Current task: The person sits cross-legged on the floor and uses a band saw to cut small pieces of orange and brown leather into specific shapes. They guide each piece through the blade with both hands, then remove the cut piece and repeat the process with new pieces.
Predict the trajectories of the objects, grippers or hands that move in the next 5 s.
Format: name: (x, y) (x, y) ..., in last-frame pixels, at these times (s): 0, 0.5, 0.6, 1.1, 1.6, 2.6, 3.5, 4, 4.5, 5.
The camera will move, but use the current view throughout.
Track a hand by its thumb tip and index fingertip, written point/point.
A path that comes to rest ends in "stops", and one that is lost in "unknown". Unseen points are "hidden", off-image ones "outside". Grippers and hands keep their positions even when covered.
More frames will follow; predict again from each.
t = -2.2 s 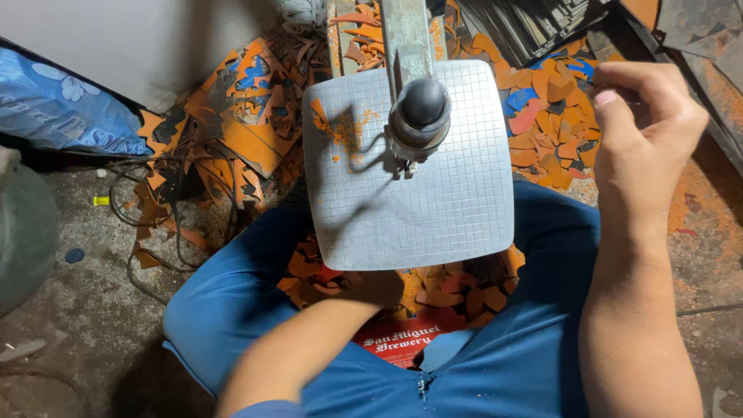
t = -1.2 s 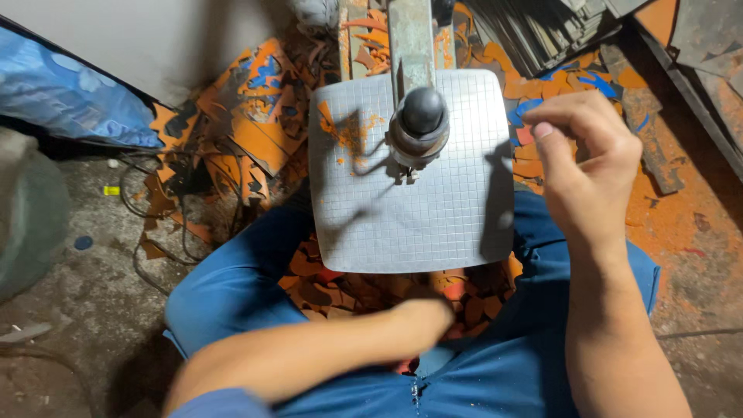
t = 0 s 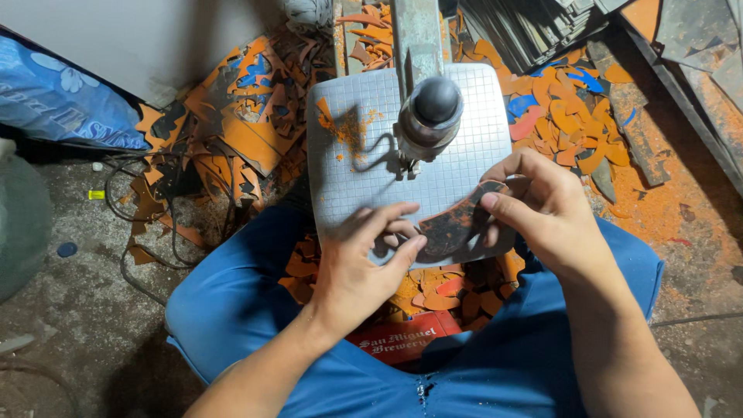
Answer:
curved orange leather piece with dark back: (450, 229) (451, 225) (454, 230) (438, 241) (441, 258) (435, 215) (431, 211) (431, 225) (429, 231) (440, 240)
left hand: (419, 242)/(414, 213) (428, 251)/(416, 216) (433, 263)/(430, 223) (421, 263)/(426, 237) (435, 253)/(407, 198) (402, 226)/(390, 201) (416, 233)/(391, 190) (422, 246)/(378, 205) (418, 245)/(392, 209) (413, 246)/(407, 229)
right hand: (484, 200)/(487, 185) (488, 198)/(493, 190) (492, 202)/(490, 196) (485, 215)/(472, 201) (453, 255)/(438, 199) (441, 252)/(457, 215) (434, 246)/(443, 202) (444, 259)/(450, 209) (436, 244)/(443, 223) (490, 182)/(472, 164)

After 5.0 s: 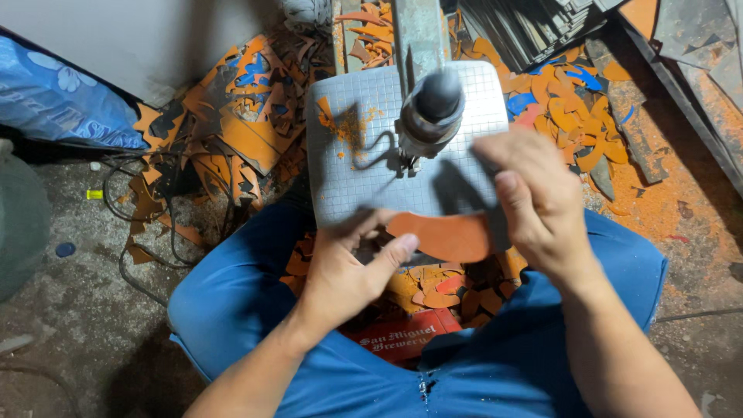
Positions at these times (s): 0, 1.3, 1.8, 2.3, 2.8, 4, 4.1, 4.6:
curved orange leather piece with dark back: (441, 236) (434, 240) (428, 222) (426, 213) (427, 207) stops
left hand: (414, 242)/(408, 225) (408, 247)/(414, 235) (390, 213)/(391, 218) (417, 235)/(394, 194) (418, 227)/(396, 182) (415, 221)/(395, 178) stops
right hand: (492, 176)/(473, 158) (417, 288)/(446, 202) (458, 253)/(483, 188) (434, 254)/(442, 193) (434, 241)/(438, 190) (429, 233)/(443, 185) (428, 233)/(444, 186) (423, 232)/(443, 188)

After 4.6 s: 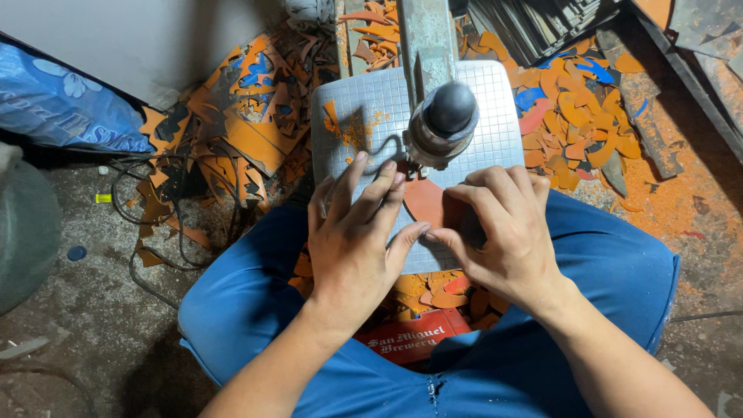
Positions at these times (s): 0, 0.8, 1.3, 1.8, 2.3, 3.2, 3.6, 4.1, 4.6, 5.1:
curved orange leather piece with dark back: (431, 206) (432, 204) (430, 203) (423, 202) (419, 199) (417, 193) (417, 191) (415, 189) (412, 183) (411, 181)
left hand: (424, 226)/(400, 179) (424, 224)/(401, 176) (421, 222)/(401, 173) (415, 217)/(397, 168) (409, 210)/(397, 164) (401, 205)/(404, 149) (399, 201)/(405, 148) (406, 216)/(398, 167) (414, 223)/(396, 165) (411, 218)/(397, 156)
right hand: (429, 235)/(450, 191) (428, 231)/(451, 191) (424, 230)/(451, 192) (432, 235)/(442, 193) (419, 234)/(440, 194) (408, 228)/(444, 166) (406, 229)/(444, 165) (416, 226)/(438, 160) (424, 217)/(439, 164) (421, 217)/(434, 162)

